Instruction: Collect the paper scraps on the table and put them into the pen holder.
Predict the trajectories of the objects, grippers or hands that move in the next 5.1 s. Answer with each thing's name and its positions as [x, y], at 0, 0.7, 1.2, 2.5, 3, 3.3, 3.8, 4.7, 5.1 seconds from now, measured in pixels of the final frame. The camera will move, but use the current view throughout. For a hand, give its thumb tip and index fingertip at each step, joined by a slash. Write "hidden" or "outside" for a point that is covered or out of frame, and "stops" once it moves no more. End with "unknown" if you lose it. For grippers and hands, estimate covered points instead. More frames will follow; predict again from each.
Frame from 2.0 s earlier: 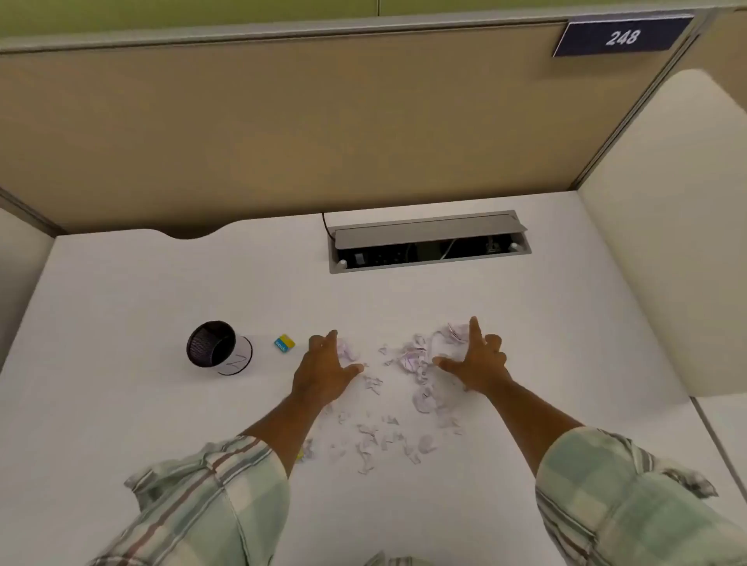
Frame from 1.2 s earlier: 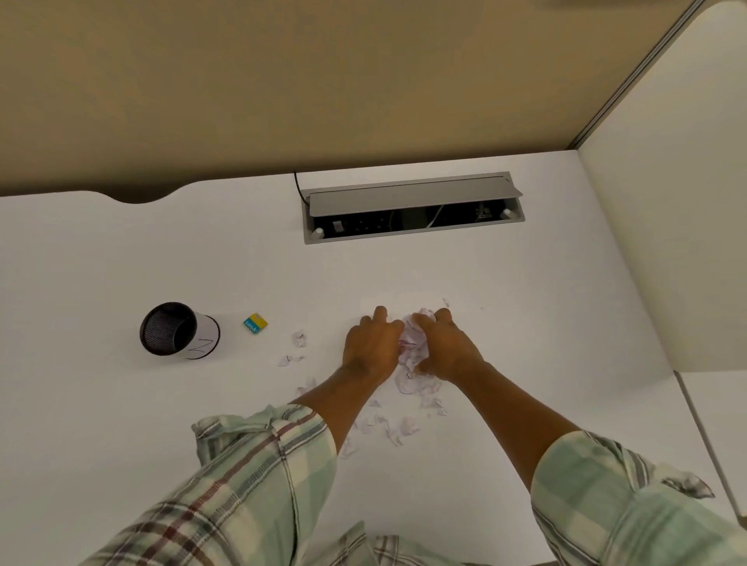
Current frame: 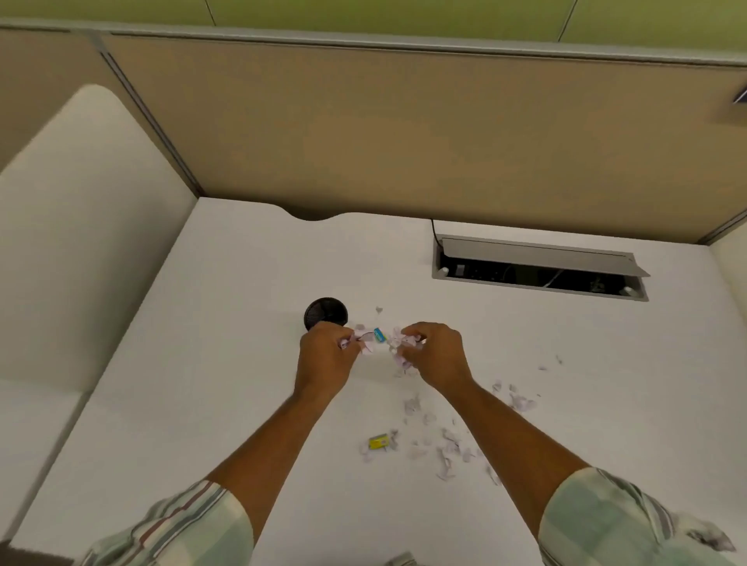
bunch of large crumpled paper scraps: [391, 341] [299, 315] [323, 313] stops
bunch of white paper scraps: [516, 417] [516, 417] [516, 417] [516, 417] [516, 417] [516, 417] [462, 396] [436, 393] [437, 407]
left hand: [361, 343]/[352, 354] [289, 317]/[281, 330] [308, 311]/[298, 325] [289, 329]/[286, 318] [333, 380]/[327, 368] [380, 402]/[370, 383] [418, 411]/[393, 353] [431, 395]/[429, 403] [432, 410]/[428, 402]
right hand: [404, 352]/[406, 342] [318, 320]/[321, 310] [343, 305]/[339, 301] [323, 351]/[326, 317] [462, 384]/[461, 367] [539, 419]/[548, 407] [490, 425]/[523, 397] [446, 390]/[443, 394] [446, 413]/[447, 411]

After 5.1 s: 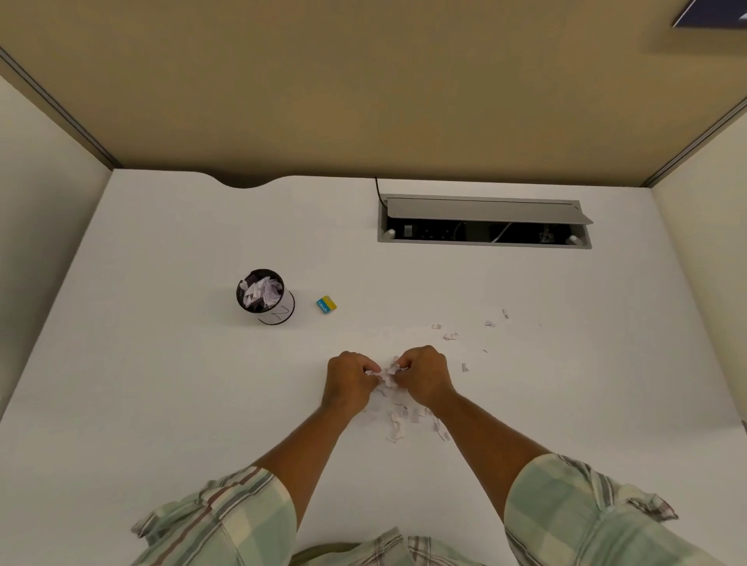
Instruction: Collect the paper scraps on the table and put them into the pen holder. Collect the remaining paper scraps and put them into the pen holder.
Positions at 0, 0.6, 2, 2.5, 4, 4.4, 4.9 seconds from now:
bunch of white paper scraps: [385, 373] [286, 318] [261, 299] stops
bunch of white paper scraps: [402, 420] [402, 420] [402, 420] [402, 420] [402, 420] [385, 389] [341, 401]
left hand: [379, 378]/[376, 370] [275, 323]/[268, 315] [246, 292]/[248, 299] [243, 296]/[253, 297] [320, 430]/[303, 408] [329, 431]/[317, 419] [332, 421]/[320, 421]
right hand: [393, 378]/[394, 377] [292, 321]/[301, 318] [274, 295]/[270, 295] [281, 284]/[275, 277] [423, 431]/[465, 400] [368, 431]/[399, 379] [335, 412]/[342, 385]

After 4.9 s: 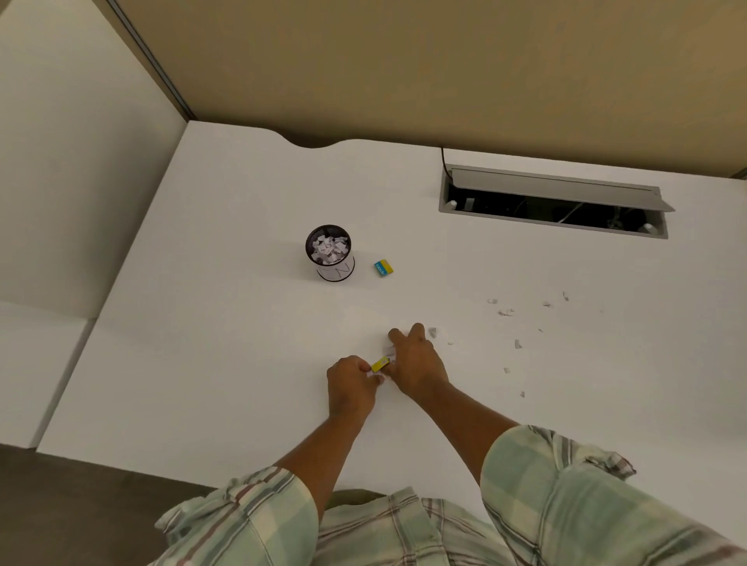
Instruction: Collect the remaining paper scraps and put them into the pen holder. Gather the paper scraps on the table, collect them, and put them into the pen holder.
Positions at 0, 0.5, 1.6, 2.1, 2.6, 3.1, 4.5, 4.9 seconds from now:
bunch of white paper scraps: [388, 363] [407, 362] [326, 242] stops
left hand: [384, 377]/[372, 376] [364, 382]/[373, 376] [307, 246]/[306, 243] [300, 245]/[309, 239] [326, 266]/[333, 267] [392, 321]/[391, 313] [472, 366]/[479, 328] [432, 370]/[432, 339]
right hand: [387, 369]/[394, 345] [425, 367]/[415, 364] [335, 244]/[332, 242] [347, 237]/[336, 235] [378, 264]/[369, 266] [494, 330]/[485, 326] [478, 372]/[498, 338] [449, 381]/[461, 349]

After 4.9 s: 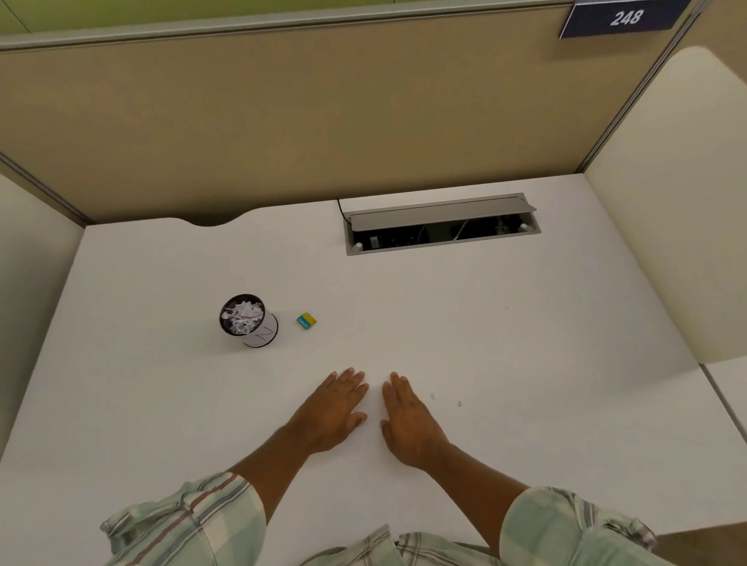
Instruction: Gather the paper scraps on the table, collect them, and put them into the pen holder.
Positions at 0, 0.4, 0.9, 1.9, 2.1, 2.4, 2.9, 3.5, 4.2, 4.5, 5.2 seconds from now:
bunch of small paper scraps: [350, 379] [350, 379] [347, 384] [337, 385] [334, 384] [337, 389] [341, 398] [328, 422] [334, 423] [351, 418] [230, 313]
left hand: [367, 407]/[364, 376] [308, 396]/[307, 390] [333, 396]/[341, 397] [346, 433]/[320, 437] [351, 435]/[315, 422] [339, 427]/[322, 427] [334, 427]/[322, 426] [333, 414]/[321, 421] [332, 431]/[331, 436] [312, 443]/[309, 447] [226, 319]/[227, 323]
right hand: [387, 412]/[392, 377] [463, 388]/[459, 381] [383, 402]/[376, 391] [354, 406]/[362, 403] [347, 390]/[347, 373] [346, 397]/[334, 387] [353, 422]/[356, 396] [340, 406]/[339, 379] [360, 418]/[351, 418] [364, 424]/[359, 421] [252, 315]/[242, 318]

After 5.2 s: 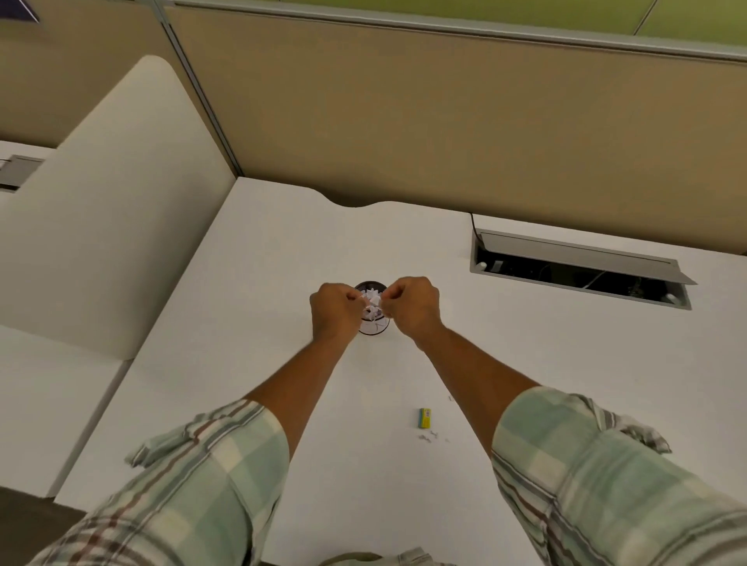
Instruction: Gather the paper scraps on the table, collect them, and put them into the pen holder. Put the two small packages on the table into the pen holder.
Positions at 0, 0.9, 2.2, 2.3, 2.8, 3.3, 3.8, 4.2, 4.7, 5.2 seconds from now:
pinch of tiny paper scraps: [428, 436] [428, 436] [438, 439] [439, 440] [452, 431] [466, 421] [391, 321] [370, 296] stops
left hand: [365, 302]/[366, 306] [348, 298]/[362, 297] [457, 450]/[445, 438] [456, 448]/[445, 435] [439, 452]/[446, 446] [409, 429]/[419, 431] [366, 319]/[370, 318] [352, 302]/[360, 301] [366, 296]/[369, 295] [415, 331]/[420, 332]
right hand: [391, 306]/[382, 306] [405, 295]/[398, 294] [499, 449]/[487, 436] [498, 448]/[487, 437] [492, 438]/[487, 445] [473, 427]/[475, 429] [394, 324]/[396, 324] [382, 298]/[378, 299] [397, 295]/[403, 294] [481, 354]/[484, 354]

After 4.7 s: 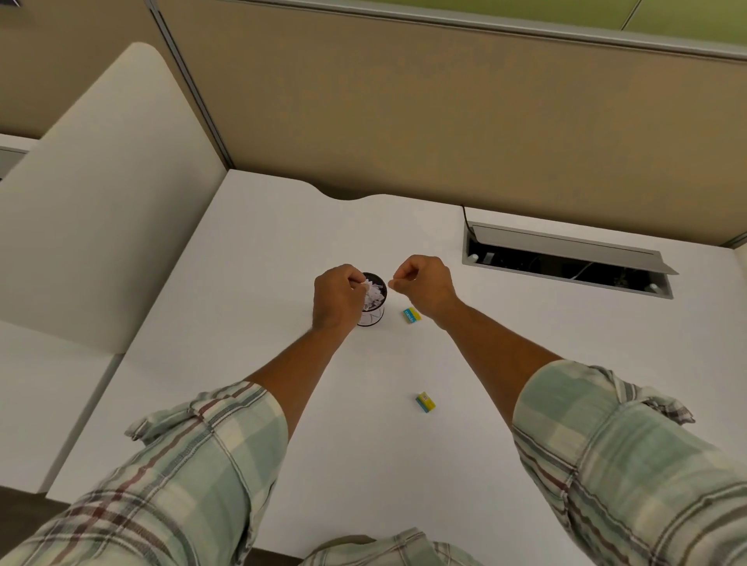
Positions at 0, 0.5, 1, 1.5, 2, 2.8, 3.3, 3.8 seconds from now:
small blue and yellow package: [411, 315] [411, 315] [411, 315] [421, 323] [424, 360] [355, 280] [359, 299] [362, 290]
small yellow and blue package: [425, 403] [425, 403] [425, 403] [421, 403] [453, 382] [379, 283] [368, 298] [374, 296]
left hand: [361, 287]/[364, 286] [410, 320]/[415, 322] [417, 322]/[407, 311] [414, 317]/[409, 314] [417, 349]/[423, 343] [345, 281]/[349, 280] [351, 288]/[348, 288] [351, 285]/[351, 289]
right hand: [392, 285]/[398, 284] [474, 343]/[477, 342] [433, 388]/[444, 385] [430, 401]/[430, 396] [460, 385]/[463, 382] [391, 284]/[385, 284] [385, 291]/[380, 292] [383, 286]/[381, 287]

